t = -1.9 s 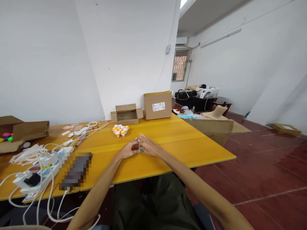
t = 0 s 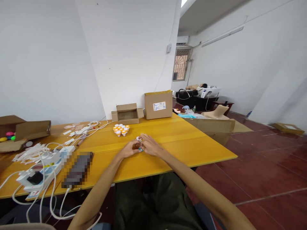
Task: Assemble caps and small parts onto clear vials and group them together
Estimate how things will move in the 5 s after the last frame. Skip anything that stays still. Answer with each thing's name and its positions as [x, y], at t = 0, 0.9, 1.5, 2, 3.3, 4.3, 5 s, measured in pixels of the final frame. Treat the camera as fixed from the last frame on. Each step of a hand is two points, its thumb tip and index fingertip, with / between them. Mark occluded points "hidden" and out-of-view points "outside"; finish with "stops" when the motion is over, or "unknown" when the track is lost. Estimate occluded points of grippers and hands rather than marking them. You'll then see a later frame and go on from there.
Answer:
white round cap: [138, 138] [138, 138] hidden hidden hidden [138, 138] [146, 139]
right hand: [139, 148]/[137, 146] [140, 148]/[140, 149] [140, 148]/[138, 147] [140, 148]/[140, 150] [140, 147]/[140, 148] [139, 140]/[138, 142] [146, 138]/[146, 140]

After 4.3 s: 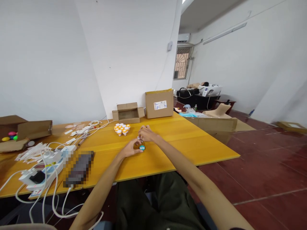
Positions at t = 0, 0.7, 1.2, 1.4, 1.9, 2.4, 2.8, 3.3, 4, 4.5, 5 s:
white round cap: [139, 137] [147, 138] [147, 141] [145, 142] [148, 144] [146, 141] [144, 142] [144, 143] [142, 146] stops
right hand: [140, 139]/[139, 141] [147, 137]/[147, 139] [147, 141]/[147, 142] [146, 143]/[146, 144] [148, 147]/[145, 147] [144, 142]/[147, 145] [144, 142]/[146, 143] [142, 144]/[145, 145] [141, 148]/[140, 146] [141, 149]/[138, 146] [140, 149]/[138, 147]

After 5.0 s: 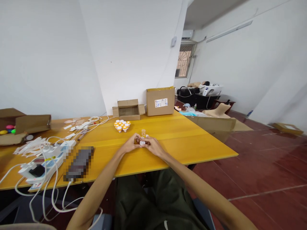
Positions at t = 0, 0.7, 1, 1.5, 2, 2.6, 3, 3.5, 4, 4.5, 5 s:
small white and pink part: [143, 137] [143, 137] [143, 138] [142, 137] [138, 137] [134, 137] [135, 135] stops
tiny white clip part: [147, 136] [147, 136] [147, 136] [147, 136] [147, 136] [144, 135] [143, 135] [137, 133] [137, 133] [138, 133] hidden
left hand: [144, 147]/[140, 140] [143, 147]/[142, 141] [144, 148]/[143, 141] [143, 147]/[142, 141] [136, 138]/[138, 135] [135, 136]/[137, 139] [136, 135]/[135, 134] [137, 135]/[134, 133] [136, 133]/[134, 134] [137, 134]/[135, 134] [140, 136]/[139, 134]
right hand: [139, 146]/[137, 144] [146, 145]/[142, 141] [148, 145]/[144, 143] [148, 144]/[140, 140] [145, 142]/[140, 138] [142, 138]/[140, 138] [142, 136]/[139, 136] [136, 134]/[134, 134] [136, 134]/[136, 134] stops

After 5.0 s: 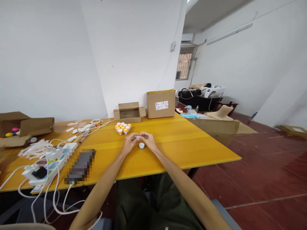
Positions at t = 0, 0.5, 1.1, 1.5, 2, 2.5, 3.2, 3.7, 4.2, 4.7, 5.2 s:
left hand: [140, 139]/[140, 136] [139, 138]/[138, 137] [140, 138]/[139, 137] [139, 138]/[139, 137] [139, 138]/[138, 138] [140, 139]/[137, 138] [140, 137]/[137, 138] stops
right hand: [137, 137]/[138, 137] [139, 136]/[139, 136] [138, 137]/[138, 136] [139, 136]/[139, 136] [138, 137]/[139, 136] [138, 138]/[138, 136] [138, 137]/[137, 137] [138, 137]/[138, 137] [139, 138]/[136, 137] [146, 138]/[145, 137] [143, 135]/[144, 136]

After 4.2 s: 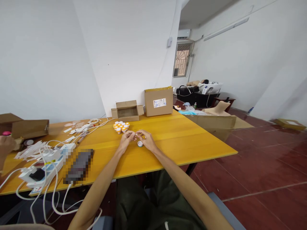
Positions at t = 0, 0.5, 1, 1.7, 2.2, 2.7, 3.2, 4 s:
right hand: [137, 136]/[134, 135] [144, 136]/[144, 136] [141, 133]/[142, 134] [136, 134]/[137, 134] [136, 134]/[137, 134] [137, 134]/[136, 136] stops

